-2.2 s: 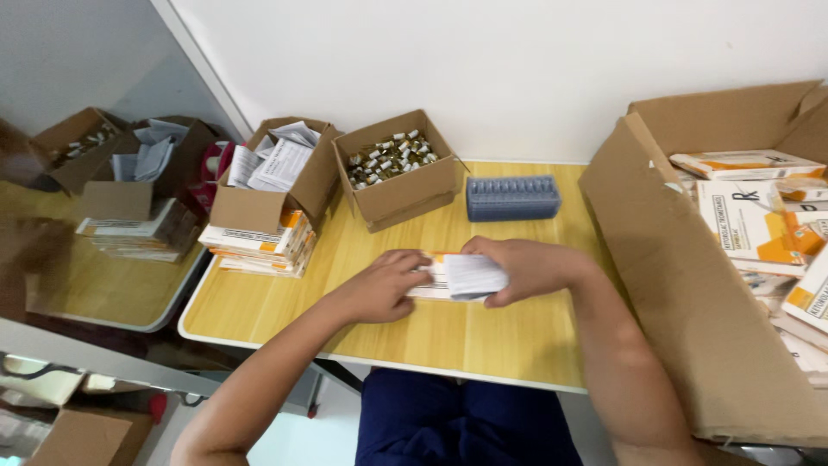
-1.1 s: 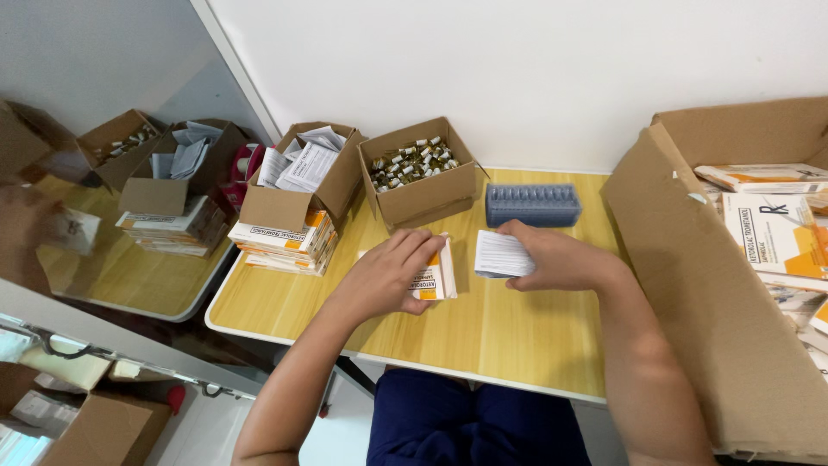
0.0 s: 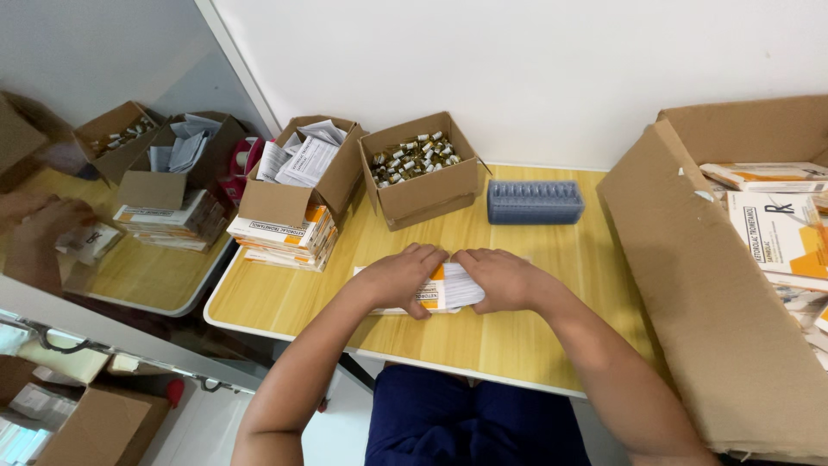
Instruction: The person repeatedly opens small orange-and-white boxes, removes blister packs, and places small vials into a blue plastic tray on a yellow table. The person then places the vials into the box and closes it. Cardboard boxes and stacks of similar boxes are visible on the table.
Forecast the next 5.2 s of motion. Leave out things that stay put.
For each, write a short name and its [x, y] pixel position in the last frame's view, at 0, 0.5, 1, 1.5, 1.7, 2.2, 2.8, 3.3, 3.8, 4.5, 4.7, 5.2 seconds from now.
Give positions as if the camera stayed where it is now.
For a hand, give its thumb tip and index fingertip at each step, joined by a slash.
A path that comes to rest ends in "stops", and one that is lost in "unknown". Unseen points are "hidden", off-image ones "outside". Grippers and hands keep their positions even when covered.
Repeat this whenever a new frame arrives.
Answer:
orange-and-white medicine box: [402, 290] [405, 288] [469, 219] [501, 218] [499, 222] [501, 224] [494, 221] [500, 215] [364, 300] [267, 280] stops
left hand: [423, 319]/[445, 254] [427, 316]/[444, 253] [478, 252]/[464, 173] [523, 233]/[487, 179] [526, 238]/[479, 182] [526, 240]/[474, 182] [522, 234]/[469, 182] [521, 239]/[471, 182] [356, 333]/[377, 270] [260, 308]/[287, 275] [258, 311]/[273, 273] [212, 230]/[224, 226]
right hand: [478, 309]/[459, 266] [487, 279]/[499, 243] [491, 222]/[495, 200] [520, 198]/[517, 192] [508, 204]/[507, 198] [510, 205]/[511, 197] [502, 218]/[497, 204] [505, 210]/[499, 196] [468, 223]/[474, 203] [441, 260]/[447, 241] [442, 265]/[446, 247] [344, 256]/[338, 244]

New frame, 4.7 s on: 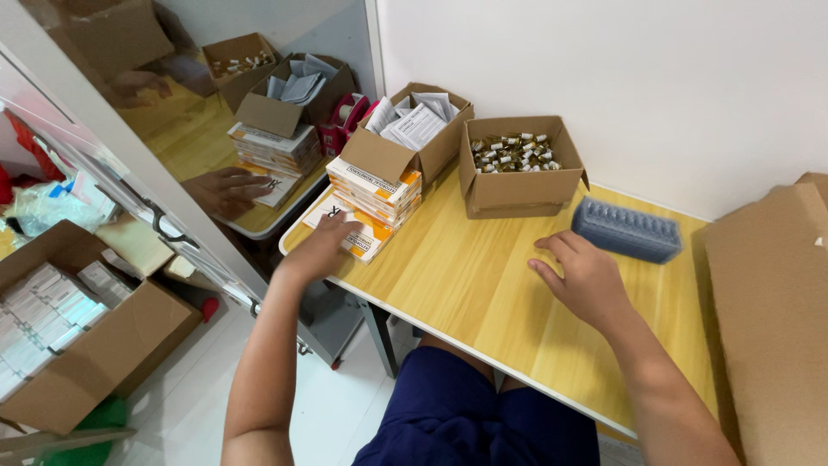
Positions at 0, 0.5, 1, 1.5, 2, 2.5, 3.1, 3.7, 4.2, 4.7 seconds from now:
orange-and-white medicine box: outside outside outside outside outside outside [471, 258] [464, 248] stops
blue stack of plastic trays: [626, 230] [626, 230] [626, 230] [626, 230] [626, 230] [626, 230] [617, 235] [613, 231] [625, 208] [623, 222]
left hand: [335, 252]/[359, 222] [316, 166]/[324, 167] [318, 172]/[326, 182] [472, 186]/[472, 160] outside [689, 297]/[708, 222] [451, 284]/[454, 210] [590, 291]/[610, 234] [605, 273]/[611, 223] [607, 267]/[620, 231]
right hand: [533, 264]/[541, 249] [429, 227]/[423, 215] [408, 229]/[407, 208] [524, 168]/[540, 135] outside [809, 249]/outside [615, 240]/[618, 230] [616, 224]/[621, 222] [656, 192]/[656, 194] [641, 214]/[643, 215]

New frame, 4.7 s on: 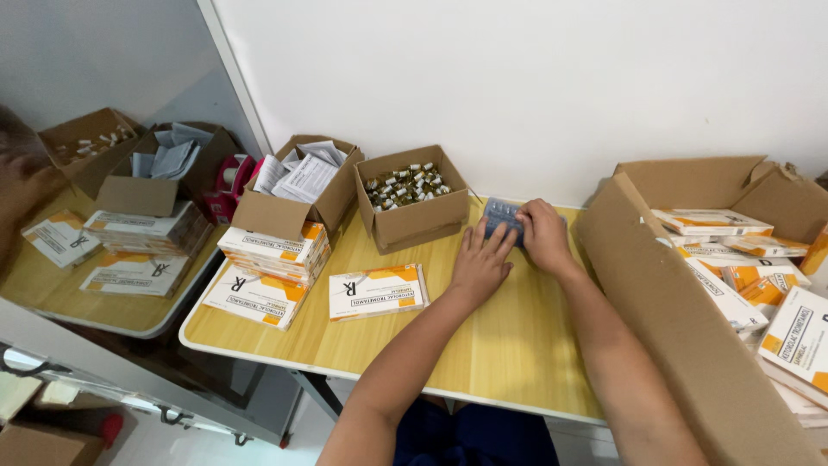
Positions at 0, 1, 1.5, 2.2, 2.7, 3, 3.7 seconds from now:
blue stack of plastic trays: [512, 223] [523, 198] stops
clear plastic vial tray: hidden [483, 263] [475, 277] stops
small amber vial: hidden hidden hidden hidden [457, 240] [445, 277] [443, 280]
small amber vial: hidden hidden hidden hidden [413, 172] [450, 224] [461, 254]
left hand: [511, 266]/[512, 231] [448, 206]/[436, 195] [392, 188]/[391, 184] [392, 169]/[393, 166] [403, 161]/[399, 160] [448, 209]/[444, 205] [463, 236]/[456, 234]
right hand: [523, 214]/[525, 214] [503, 245]/[501, 245] [471, 214]/[471, 206] [424, 168]/[424, 167] [460, 229]/[455, 220] [447, 271]/[443, 261] [461, 248]/[461, 234]

